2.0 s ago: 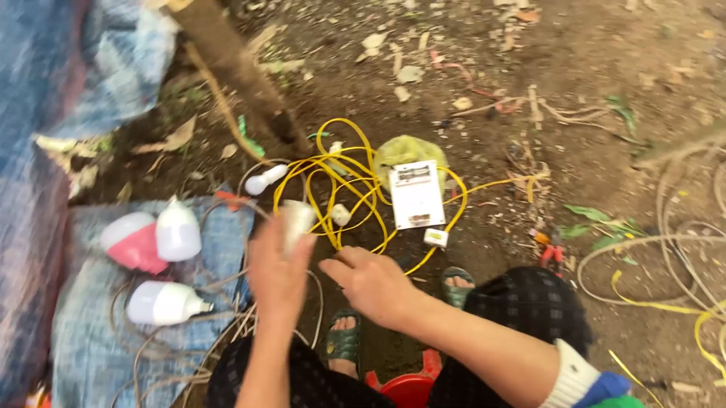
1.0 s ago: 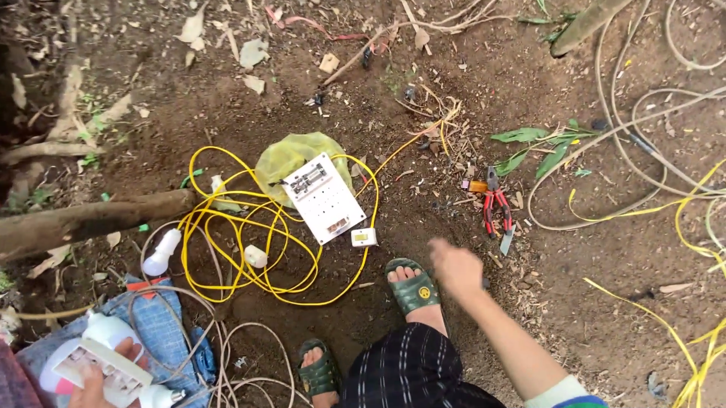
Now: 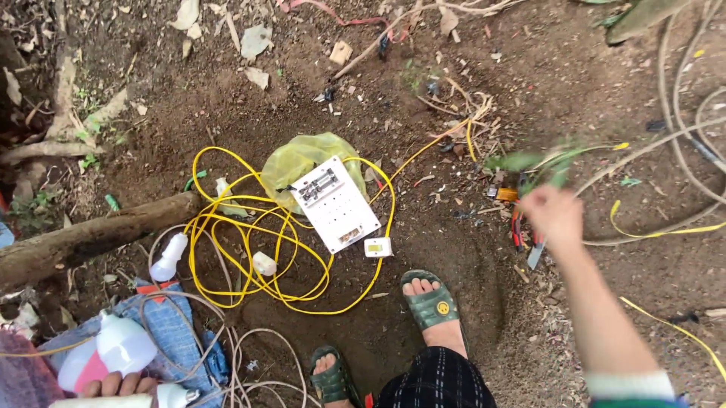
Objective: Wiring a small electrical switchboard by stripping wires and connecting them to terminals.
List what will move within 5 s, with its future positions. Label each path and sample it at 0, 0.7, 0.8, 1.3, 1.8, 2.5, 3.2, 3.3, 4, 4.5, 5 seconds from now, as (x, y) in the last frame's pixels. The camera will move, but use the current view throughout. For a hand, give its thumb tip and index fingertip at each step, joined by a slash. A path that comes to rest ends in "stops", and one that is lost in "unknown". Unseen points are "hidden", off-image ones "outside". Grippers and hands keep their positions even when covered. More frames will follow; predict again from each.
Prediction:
white socket box: (104, 402) (160, 402) (171, 401) outside outside outside outside outside outside outside outside
leafy green twig: (542, 168) (476, 238) (474, 240) (460, 309) outside outside outside outside outside outside outside
left hand: (99, 382)/(104, 395) (103, 381)/(127, 363) (114, 384)/(136, 364) (206, 394)/(210, 365) outside outside outside outside outside outside outside
right hand: (534, 205)/(524, 214) (493, 176)/(500, 178) (487, 177)/(492, 178) (415, 229)/(412, 230) outside outside outside outside outside outside outside

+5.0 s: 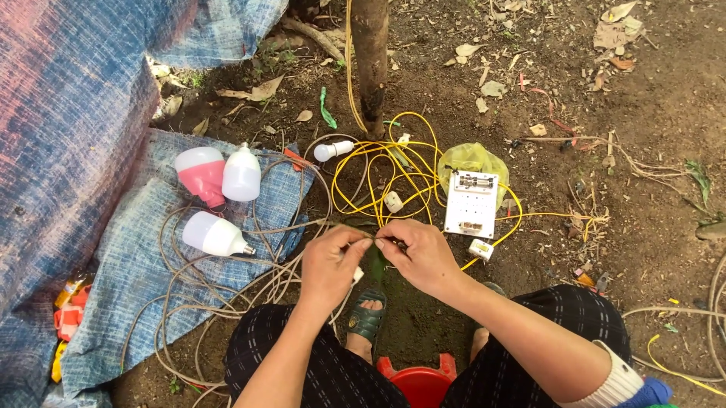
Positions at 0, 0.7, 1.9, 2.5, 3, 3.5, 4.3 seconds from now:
white socket box: (354, 279) (348, 286) (353, 302) (355, 296) (405, 288) (416, 337) (427, 296)
leafy green twig: (378, 266) (397, 284) (450, 251) (453, 243) (489, 295) (477, 307) (639, 240)
left hand: (361, 237)/(364, 235) (368, 234)/(374, 241) (382, 265)/(380, 279) (393, 249)/(391, 272) (378, 231)/(392, 233) (456, 284)/(449, 288) (443, 266)/(442, 274)
right hand: (381, 240)/(377, 238) (383, 247)/(379, 252) (386, 262)/(392, 258) (398, 251)/(395, 249) (441, 215)/(435, 214) (438, 223)/(432, 231) (633, 212)/(625, 212)

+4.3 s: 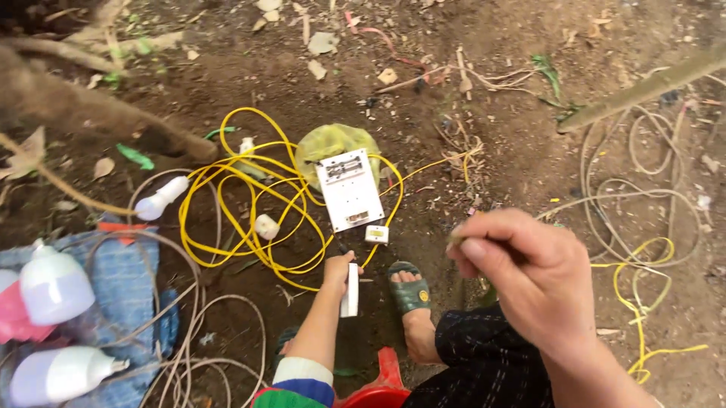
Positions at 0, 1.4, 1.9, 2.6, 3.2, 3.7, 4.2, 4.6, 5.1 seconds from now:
white socket box: (351, 290) (255, 394) (255, 301) (248, 300) (263, 302) (263, 306) (262, 315) (266, 311) (274, 299)
leafy green twig: (479, 278) (338, 316) (323, 361) (274, 307) (348, 269) (329, 291) (358, 283) (371, 277) (390, 292)
left hand: (353, 252)/(356, 260) (230, 313)/(251, 339) (165, 291)/(193, 286) (180, 295)/(245, 258) (204, 295)/(256, 272) (204, 295)/(257, 278) (203, 300)/(259, 267) (209, 294)/(261, 257) (233, 289)/(276, 264)
right hand: (465, 239)/(458, 239) (259, 329)/(249, 320) (284, 285)/(274, 280) (261, 296)/(252, 300) (267, 286)/(265, 293) (263, 296)/(264, 309) (270, 302)/(270, 316) (286, 297)/(286, 307) (283, 298)/(283, 300)

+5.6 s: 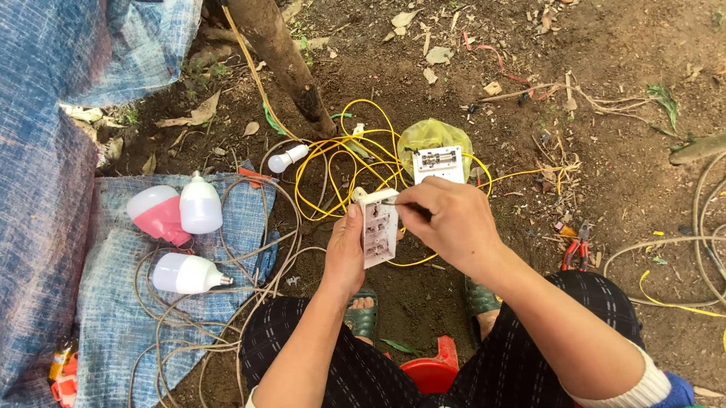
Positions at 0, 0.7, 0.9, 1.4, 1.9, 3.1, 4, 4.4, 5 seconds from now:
leafy green twig: (414, 207) (489, 212) (484, 211) (479, 207) (480, 201) (483, 191) (480, 189) (481, 201) (483, 203)
right hand: (404, 203)/(400, 204) (404, 207)/(401, 211) (404, 206)/(404, 210) (401, 201)/(402, 205) (405, 199)/(404, 202) (403, 203)/(412, 213) (403, 199)/(405, 209) (403, 202)/(410, 212) (405, 204)/(404, 210)

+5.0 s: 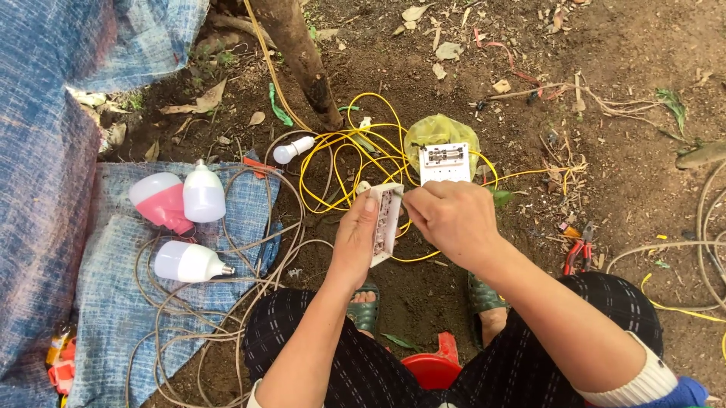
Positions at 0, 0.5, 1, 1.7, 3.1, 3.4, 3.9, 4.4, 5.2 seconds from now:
white socket box: (385, 223) (387, 222) (385, 219) (384, 219) (377, 216) (379, 219) (376, 217) (376, 217) (362, 215)
leafy green twig: (495, 198) (433, 201) (422, 213) (413, 204) (418, 202) (419, 198) (413, 208) (474, 225) (467, 224)
left hand: (368, 201)/(389, 195) (372, 201)/(391, 194) (364, 197)/(384, 187) (351, 198)/(377, 190) (358, 197)/(381, 188) (359, 198)/(384, 188) (353, 201)/(377, 192) (350, 198)/(370, 190) (334, 199)/(363, 186)
right hand: (415, 197)/(414, 203) (417, 194)/(417, 197) (411, 202)/(409, 202) (405, 202)/(401, 204) (406, 195)/(403, 198) (407, 194)/(404, 194) (404, 206)/(401, 202) (402, 215)/(396, 218) (393, 220)/(391, 228)

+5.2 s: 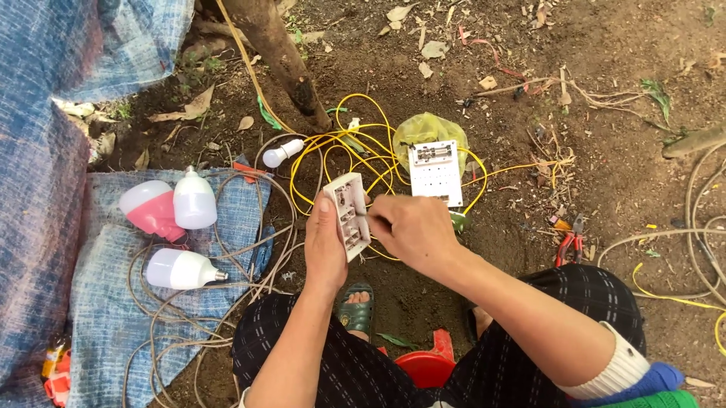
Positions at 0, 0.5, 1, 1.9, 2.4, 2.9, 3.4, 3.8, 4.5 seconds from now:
white socket box: (349, 215) (348, 214) (346, 216) (349, 213) (347, 211) (341, 212) (336, 215) (334, 217) (325, 218)
leafy green twig: (451, 221) (450, 223) (454, 216) (455, 224) (453, 221) (449, 224) (378, 234) (436, 230) (433, 281)
left hand: (321, 200)/(350, 187) (319, 204)/(343, 188) (312, 201)/(350, 191) (320, 202)/(346, 182) (319, 200)/(339, 175) (313, 212)/(333, 178) (301, 229)/(321, 184) (306, 230)/(323, 187) (297, 239)/(311, 186)
right hand: (379, 219)/(378, 227) (376, 219)/(374, 230) (376, 214)/(377, 225) (376, 225)/(379, 238) (375, 226)/(381, 237) (374, 230)/(373, 236) (363, 233)/(358, 231) (361, 235)/(357, 236) (357, 235)/(351, 239)

